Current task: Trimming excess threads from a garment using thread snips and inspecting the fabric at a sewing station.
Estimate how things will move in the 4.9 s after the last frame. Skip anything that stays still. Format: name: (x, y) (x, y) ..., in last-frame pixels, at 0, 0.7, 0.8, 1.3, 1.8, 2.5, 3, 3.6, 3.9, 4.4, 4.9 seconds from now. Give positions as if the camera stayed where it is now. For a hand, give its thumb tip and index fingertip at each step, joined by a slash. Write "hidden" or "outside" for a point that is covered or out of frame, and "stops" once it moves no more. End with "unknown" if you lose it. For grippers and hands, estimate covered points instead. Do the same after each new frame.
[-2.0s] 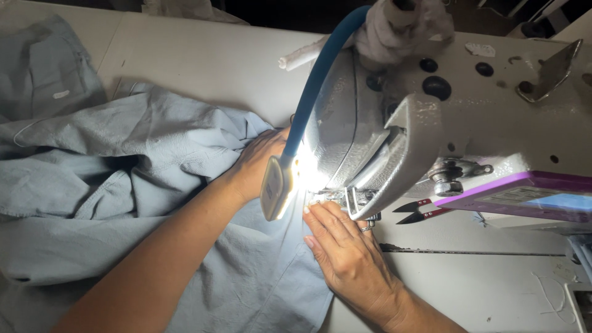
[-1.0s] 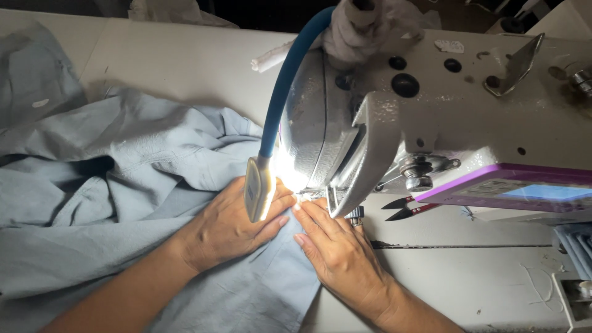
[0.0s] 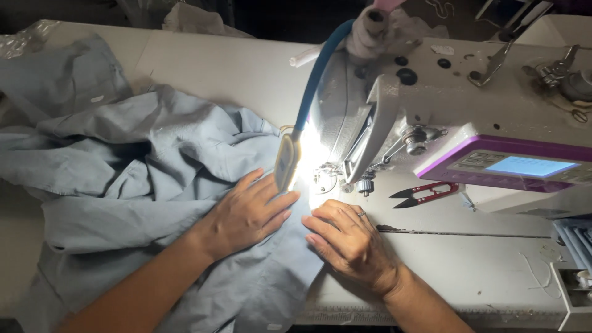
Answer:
light blue-gray shirt: (171, 180) (147, 202) (143, 206) (150, 225) (133, 245) (153, 244) (154, 243) (152, 244) (144, 251) (112, 256) (176, 227)
left hand: (289, 211)/(295, 196) (277, 216)/(284, 198) (274, 237)/(273, 221) outside outside outside outside outside outside outside (238, 288)/(231, 279)
right hand: (310, 236)/(307, 220) (281, 308)/(281, 268) (280, 306)/(280, 268) (277, 308)/(273, 289) outside outside/(227, 326) outside/(231, 322) outside/(230, 320) outside/(228, 323) outside/(216, 328) outside/(290, 296)

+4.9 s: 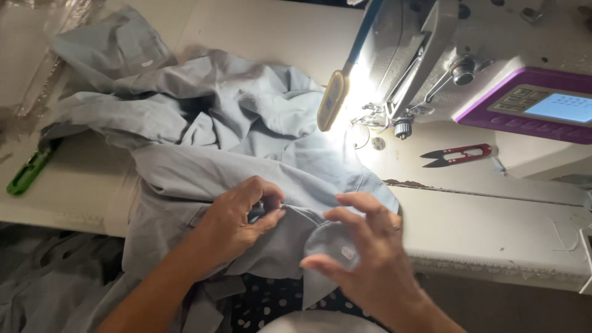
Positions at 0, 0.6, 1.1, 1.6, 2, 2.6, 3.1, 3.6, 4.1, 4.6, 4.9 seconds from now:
light blue-gray shirt: (231, 157) (236, 149) (230, 150) (228, 151) (226, 150) (223, 152) (221, 155) (221, 155) (213, 154) (150, 118) (193, 148)
left hand: (281, 215)/(276, 206) (280, 204)/(287, 200) (279, 203)/(282, 201) (276, 207)/(279, 205) (273, 211)/(281, 204) (277, 211)/(274, 205) (282, 218)/(281, 204) (284, 210)/(286, 205) (256, 209)/(257, 207) (155, 156)/(177, 151) (336, 165)/(331, 165)
right hand: (304, 265)/(329, 218) (329, 219)/(321, 202) (306, 219)/(310, 206) (306, 213)/(310, 213) (308, 216)/(312, 215) (306, 215)/(303, 207) (306, 218)/(301, 212) (312, 215)/(308, 208) (289, 221)/(285, 212) (141, 175)/(133, 157) (338, 196)/(344, 184)

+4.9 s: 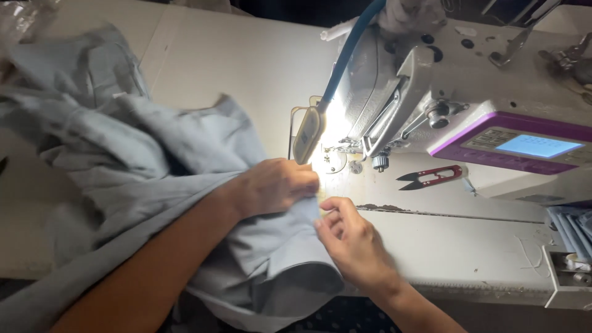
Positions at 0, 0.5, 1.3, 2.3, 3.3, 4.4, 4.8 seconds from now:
light blue-gray shirt: (157, 180) (194, 166) (199, 149) (208, 117) (213, 117) (223, 117) (225, 112)
left hand: (314, 192)/(308, 193) (329, 168)/(313, 154) (326, 169)/(305, 166) (316, 136)/(314, 132) (324, 189)/(324, 171) (327, 196)/(332, 186) (324, 196)/(334, 187)
right hand: (317, 225)/(323, 211) (327, 227)/(326, 203) (327, 218)/(324, 200) (324, 184)/(323, 167) (325, 201)/(323, 182) (342, 176)/(353, 187) (337, 161)/(329, 157)

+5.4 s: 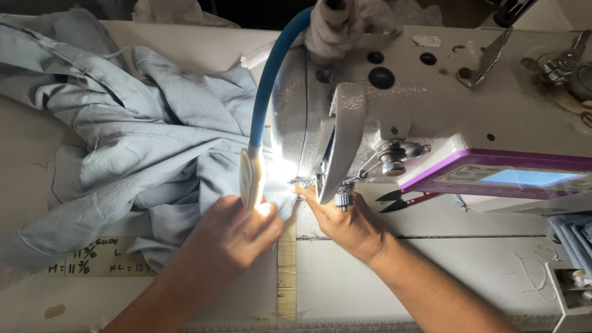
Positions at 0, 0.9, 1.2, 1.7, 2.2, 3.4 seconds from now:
light blue-gray shirt: (157, 148) (145, 153) (146, 152) (151, 142) (148, 143) (63, 258)
left hand: (266, 224)/(281, 218) (267, 206)/(271, 186) (262, 222)/(283, 213) (257, 218)/(288, 201) (251, 199)/(281, 191) outside
right hand: (311, 192)/(297, 187) (297, 195)/(297, 192) (310, 206)/(297, 200) (314, 196)/(295, 192) (319, 196)/(295, 196) (278, 256)/(275, 231)

